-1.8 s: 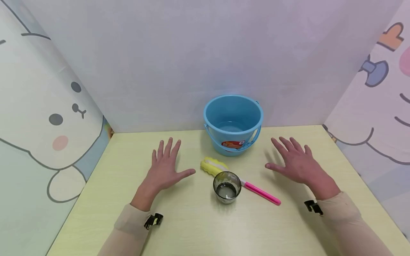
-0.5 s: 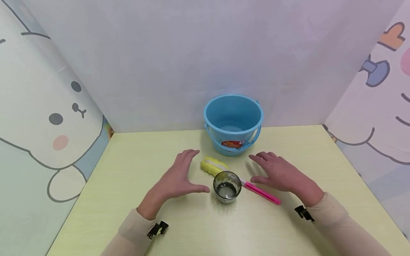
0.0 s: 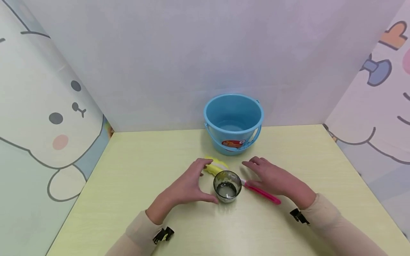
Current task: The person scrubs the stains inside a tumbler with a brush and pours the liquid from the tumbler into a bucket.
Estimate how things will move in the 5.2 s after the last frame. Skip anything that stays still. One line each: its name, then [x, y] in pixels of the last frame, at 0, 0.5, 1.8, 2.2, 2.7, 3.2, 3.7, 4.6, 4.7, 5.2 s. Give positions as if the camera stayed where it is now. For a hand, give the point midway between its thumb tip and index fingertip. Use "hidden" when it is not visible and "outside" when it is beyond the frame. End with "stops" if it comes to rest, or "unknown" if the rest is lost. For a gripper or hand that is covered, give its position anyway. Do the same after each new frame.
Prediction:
yellow sponge brush with pink handle: [243, 183] [243, 183] [239, 172] [243, 169] [254, 165] [264, 156] [263, 153] [250, 156] [247, 156] [240, 158]
left hand: [215, 182] [226, 189] [229, 190] [228, 189] [229, 188] [226, 187] [227, 183] stops
right hand: [247, 177] [241, 180] [248, 178] [253, 176] [266, 171] [278, 162] [277, 156] [264, 154] [261, 154] [251, 157]

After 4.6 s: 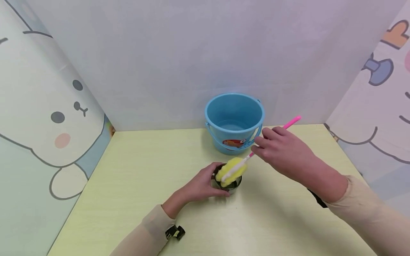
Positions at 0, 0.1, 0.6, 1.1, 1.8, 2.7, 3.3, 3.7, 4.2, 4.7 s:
yellow sponge brush with pink handle: [250, 156] [248, 156] [241, 158] [237, 157] [234, 156] [236, 158] [236, 158] [237, 158] stops
right hand: [265, 154] [261, 153] [252, 156] [243, 156] [237, 153] [242, 161] [241, 157] [242, 158] [246, 161] [246, 162]

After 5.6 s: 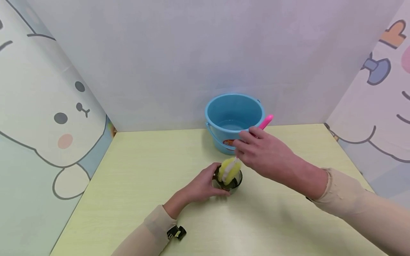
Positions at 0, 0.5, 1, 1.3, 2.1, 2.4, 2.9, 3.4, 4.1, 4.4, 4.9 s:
yellow sponge brush with pink handle: [241, 154] [244, 153] [247, 155] [248, 157] [245, 156] [245, 154] [249, 151] [254, 153] [254, 159] [252, 160] [247, 158]
right hand: [248, 156] [253, 155] [257, 158] [258, 159] [255, 158] [255, 156] [261, 152] [266, 153] [263, 159] [261, 160] [256, 158]

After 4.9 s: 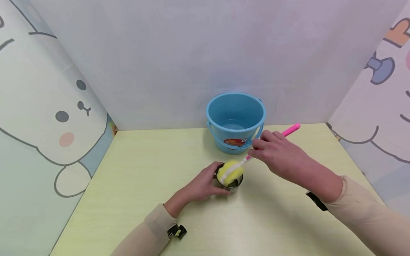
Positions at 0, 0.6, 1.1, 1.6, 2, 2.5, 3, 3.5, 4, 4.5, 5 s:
yellow sponge brush with pink handle: [248, 158] [250, 153] [256, 153] [262, 156] [260, 160] [254, 161] [250, 160] [252, 158] [258, 159] [266, 157] [270, 158]
right hand: [257, 158] [260, 154] [268, 153] [274, 155] [272, 159] [264, 162] [261, 161] [265, 161] [270, 162] [278, 161] [281, 162]

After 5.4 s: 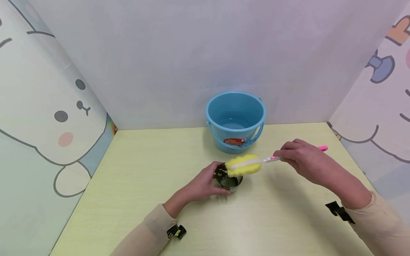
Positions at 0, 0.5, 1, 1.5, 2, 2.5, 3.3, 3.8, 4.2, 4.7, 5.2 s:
yellow sponge brush with pink handle: [270, 159] [273, 157] [281, 156] [286, 157] [286, 160] [284, 164] [284, 167] stops
right hand: [281, 162] [285, 162] [292, 160] [297, 161] [297, 164] [295, 168] [293, 170] [292, 170] [291, 167] [290, 153] [285, 135]

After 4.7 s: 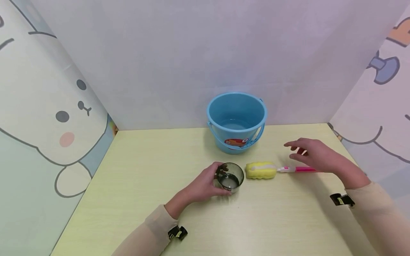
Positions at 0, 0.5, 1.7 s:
right hand: [291, 154] [287, 136] [273, 104]

